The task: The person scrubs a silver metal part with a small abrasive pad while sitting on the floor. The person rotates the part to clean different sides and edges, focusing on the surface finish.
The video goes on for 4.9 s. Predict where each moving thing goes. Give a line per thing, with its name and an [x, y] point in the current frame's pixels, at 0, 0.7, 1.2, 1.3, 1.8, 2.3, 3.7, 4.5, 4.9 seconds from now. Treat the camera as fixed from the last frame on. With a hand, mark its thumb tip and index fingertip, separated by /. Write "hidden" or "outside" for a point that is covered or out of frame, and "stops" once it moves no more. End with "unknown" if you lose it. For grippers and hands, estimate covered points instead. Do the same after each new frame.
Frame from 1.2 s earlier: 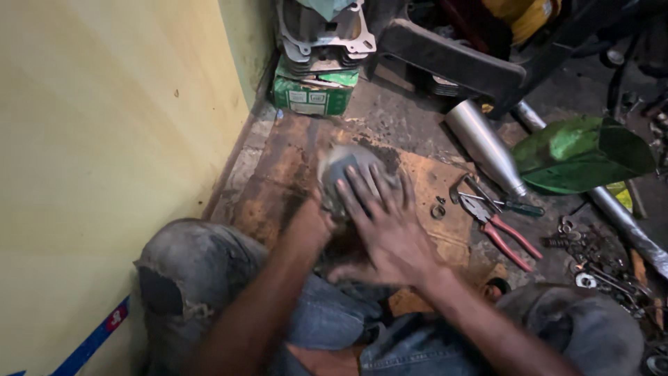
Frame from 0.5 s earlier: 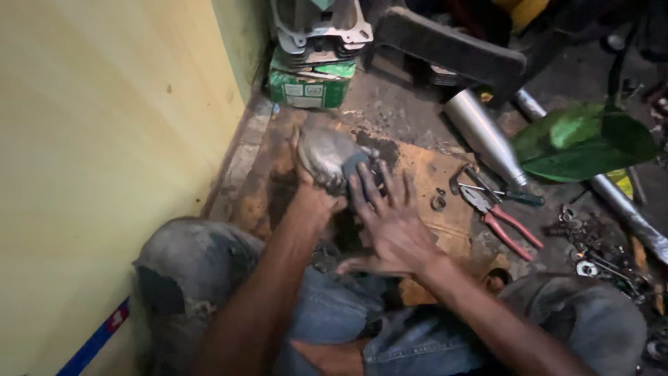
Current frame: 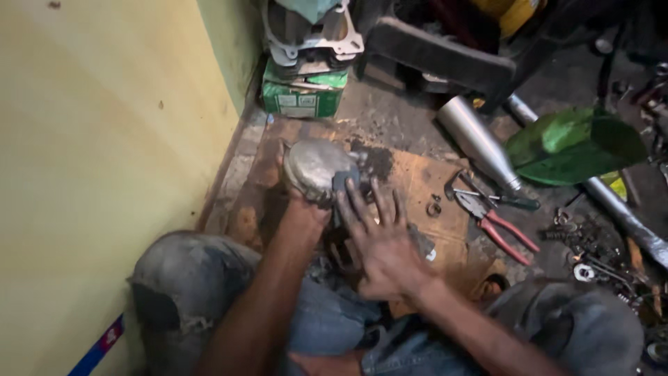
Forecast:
round silver metal cover: [317, 169] [337, 184] [327, 170] [325, 157] [331, 169] [323, 180] [368, 193] [358, 211] [369, 211]
small dark abrasive pad: [345, 182] [341, 168] [342, 176] [340, 171] [344, 187] [343, 199] [380, 157] hidden hidden
left hand: [288, 137]/[331, 140] [313, 143]/[356, 153] [306, 131]/[348, 141] [305, 128]/[348, 139] [308, 143]/[341, 149] [293, 146]/[323, 143] [376, 181]/[369, 146] [352, 207]/[353, 182] [357, 205]/[363, 189]
right hand: [358, 241]/[342, 171] [366, 260]/[337, 173] [354, 259]/[335, 186] [357, 257]/[334, 182] [357, 272]/[356, 180] [347, 279]/[352, 186] [392, 183]/[379, 153] [368, 191]/[360, 165] [384, 185]/[374, 178]

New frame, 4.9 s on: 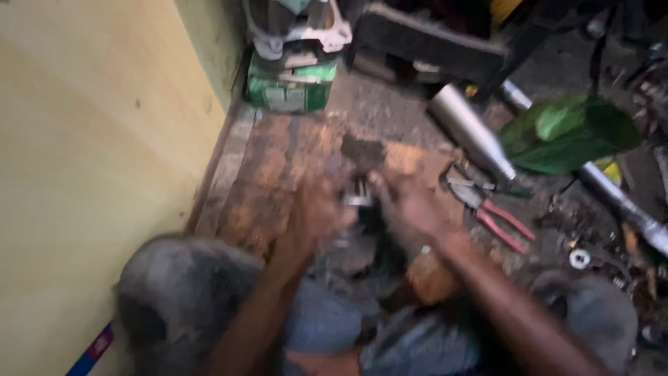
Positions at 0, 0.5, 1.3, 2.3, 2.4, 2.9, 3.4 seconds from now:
round silver metal cover: [358, 207] [349, 218] [348, 223] [352, 220] [356, 220] [350, 202] [339, 183]
small dark abrasive pad: hidden [408, 156] [362, 184] [371, 175] [356, 195] [393, 167] [345, 158]
left hand: [346, 201]/[352, 184] [335, 206]/[345, 192] [337, 213]/[337, 187] [343, 216]/[349, 193] [343, 212]/[348, 190] [333, 201]/[341, 182] [325, 177]/[322, 174]
right hand: [371, 180]/[362, 173] [398, 170]/[397, 155] [386, 204]/[354, 183] [386, 206]/[368, 178] [379, 225]/[355, 200] [399, 180]/[391, 161] [346, 170]/[350, 156]

